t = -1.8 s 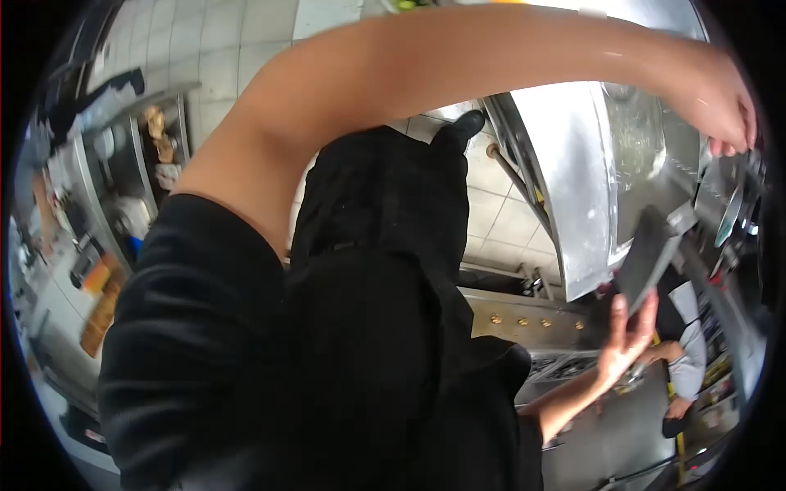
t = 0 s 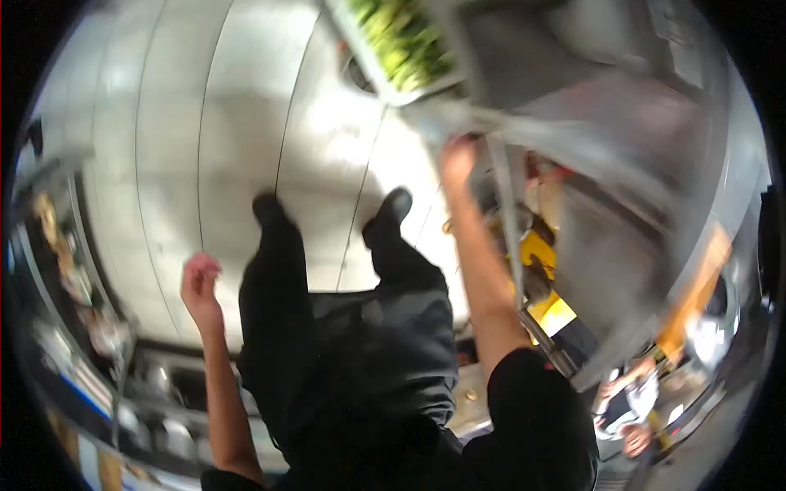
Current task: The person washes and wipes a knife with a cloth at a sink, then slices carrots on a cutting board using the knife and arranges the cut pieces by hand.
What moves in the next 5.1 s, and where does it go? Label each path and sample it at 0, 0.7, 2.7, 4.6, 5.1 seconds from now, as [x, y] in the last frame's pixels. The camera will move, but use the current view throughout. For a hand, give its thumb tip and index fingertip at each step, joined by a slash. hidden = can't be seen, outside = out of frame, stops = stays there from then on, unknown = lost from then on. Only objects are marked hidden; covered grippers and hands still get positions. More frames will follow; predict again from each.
yellow-handled chef's knife: hidden [740, 198] [693, 312] [685, 316] [683, 306]
left hand: [211, 269]/[210, 261] [693, 259]/[734, 226] [706, 316]/[696, 300] [700, 320]/[688, 306] [694, 305]/[685, 301]
right hand: [449, 146]/[455, 141] [687, 275]/[686, 267] [683, 292]/[694, 285] [700, 311]/[704, 302] [700, 317]/[702, 311]

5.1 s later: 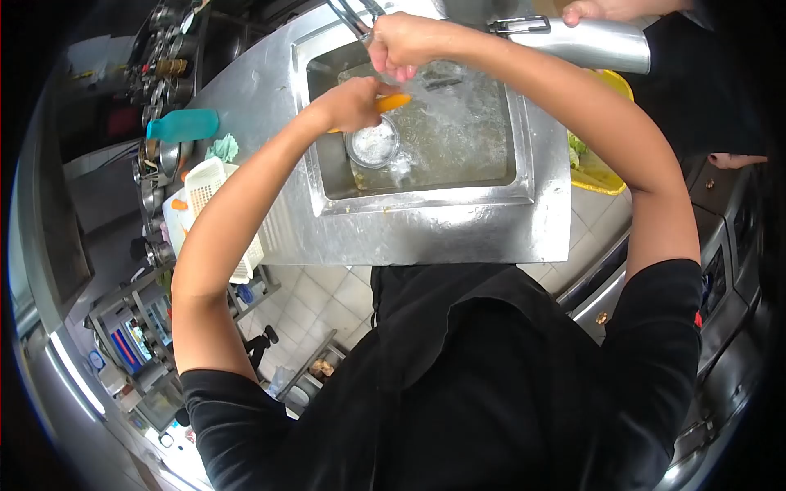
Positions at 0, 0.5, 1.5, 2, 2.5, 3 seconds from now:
yellow-handled chef's knife: [405, 98] [384, 93] [244, 259] [247, 340] [252, 355] [245, 312]
curved steel faucet spout: [352, 20] [353, 25] outside outside hidden hidden
left hand: [375, 109]/[403, 91] [365, 94]/[375, 100] [241, 317]/[244, 281] [277, 374]/[260, 361] [276, 367]/[268, 366] [195, 473]/[187, 473]
right hand: [396, 63]/[385, 68] [380, 66]/[373, 72] [425, 6]/[423, 17] [424, 177]/[423, 161] [260, 353]/[270, 354] [250, 315]/[254, 313]

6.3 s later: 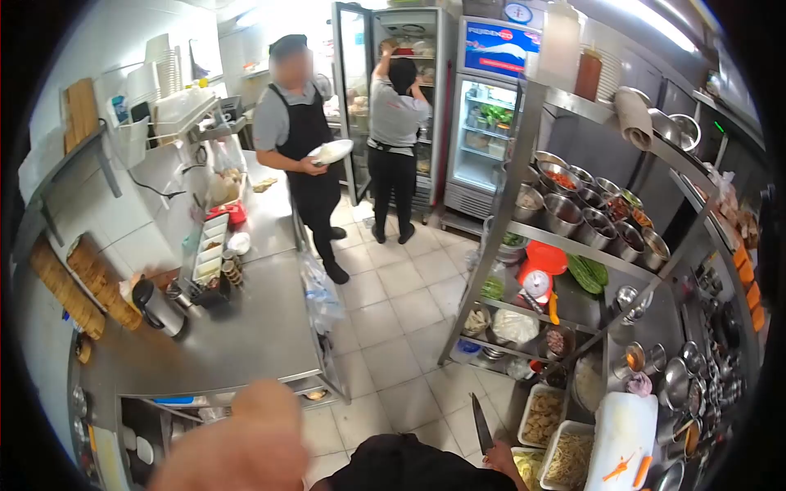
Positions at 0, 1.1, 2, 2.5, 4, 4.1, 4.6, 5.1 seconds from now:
yellow-handled chef's knife: hidden outside [625, 451] [636, 436] [645, 379] [647, 380] [637, 397] [639, 354]

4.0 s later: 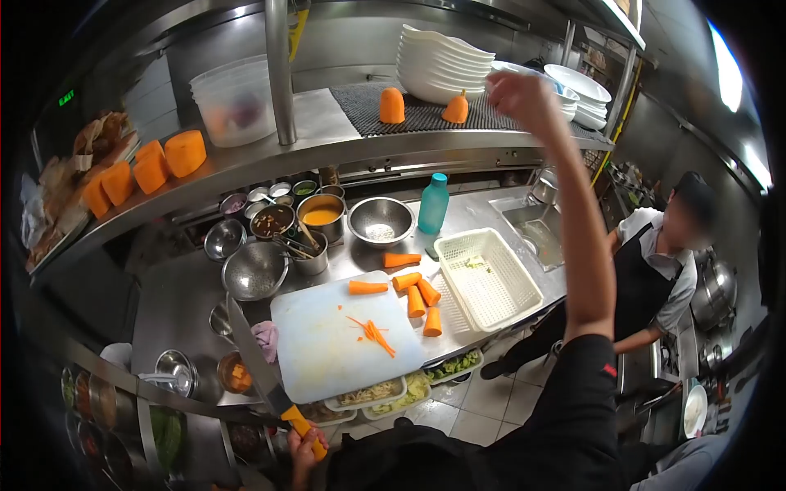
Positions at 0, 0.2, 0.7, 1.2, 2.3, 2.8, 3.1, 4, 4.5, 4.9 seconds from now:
yellow-handled chef's knife: [264, 374] [266, 378] [298, 400] [244, 425] [287, 349] [272, 431] [260, 455] [266, 462] [293, 477] [289, 469]
blue cloth: [553, 86] [553, 86] [529, 120] [359, 430] [331, 425] [360, 449] [359, 422] [364, 446] [285, 469] [272, 430]
left hand: [312, 428]/[313, 426] [322, 429]/[323, 426] [341, 433]/[342, 426] [299, 455]/[297, 448] [327, 439]/[325, 428] [331, 428]/[327, 418] [299, 457]/[301, 453] [300, 474]/[302, 474] outside/[309, 488] outside
right hand: [505, 97]/[487, 83] [538, 67]/[545, 64] [518, 155]/[498, 139] [339, 436]/[330, 429] [303, 418]/[304, 410] [338, 455]/[332, 441] [372, 426]/[341, 420] [364, 439]/[359, 436] [310, 462]/[295, 468] [288, 424]/[280, 426]

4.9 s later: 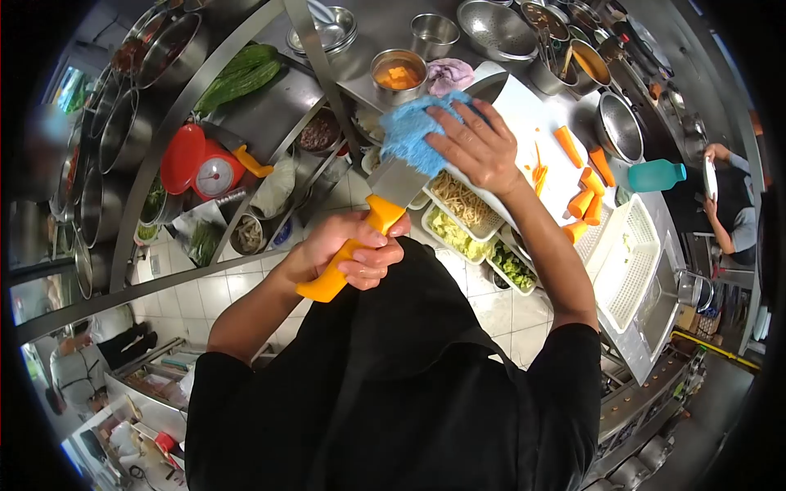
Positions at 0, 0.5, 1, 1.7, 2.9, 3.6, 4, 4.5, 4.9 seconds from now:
yellow-handled chef's knife: [400, 182] [398, 162] [411, 159] [436, 144] [531, 156] [585, 197] [574, 264] [518, 219] [536, 219]
blue cloth: [420, 130] [577, 111] [536, 110] [461, 119] hidden hidden hidden hidden hidden
long peeled carrot piece: [569, 146] [569, 146] [569, 146] [569, 146] [569, 146] [569, 146] [571, 153] [474, 121] [489, 144]
left hand: [383, 241]/[390, 237] [376, 231]/[381, 226] [388, 220]/[392, 210] [379, 156]/[403, 125] [488, 196]/[494, 164] [539, 217]/[545, 212] [566, 144]/[583, 142] [485, 127]/[473, 113] [482, 150]/[497, 141]
right hand: [446, 143]/[437, 135] [567, 143]/[570, 118] [552, 133]/[550, 104] [483, 168]/[479, 128] [672, 268]/[682, 256] [553, 205]/[556, 210] [552, 264]/[546, 270] [519, 251]/[522, 251] [533, 254]/[538, 245]

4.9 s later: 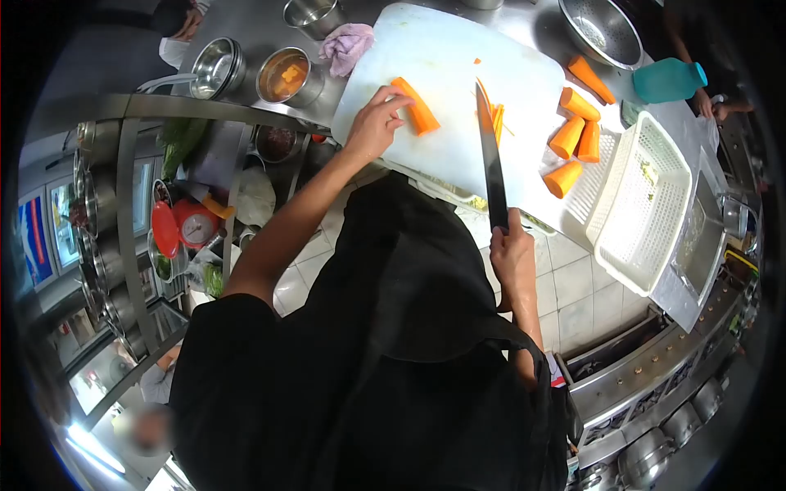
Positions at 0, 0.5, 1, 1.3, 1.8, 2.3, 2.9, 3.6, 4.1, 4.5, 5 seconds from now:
yellow-handled chef's knife: [495, 184] [470, 166] [458, 159] [453, 142] [448, 133] [444, 127] [442, 122] [443, 131] [436, 121] [435, 122] [437, 135]
left hand: [401, 120]/[412, 103] [420, 127]/[432, 116] [420, 124]/[430, 117] [419, 124]/[429, 116] [419, 123]/[428, 115] [413, 123]/[429, 111] [417, 118]/[418, 110] [414, 114]/[414, 107] [410, 112]/[423, 102] [412, 112]/[417, 104] [407, 108]/[416, 101]
right hand: [497, 232]/[504, 218] [480, 214]/[484, 203] [474, 203]/[478, 196] [469, 190]/[473, 181] [463, 176]/[468, 169] [457, 171]/[463, 163] [457, 170]/[459, 160] [453, 176]/[459, 163] [445, 161]/[451, 152] [443, 165]/[446, 153] [441, 180]/[449, 168]

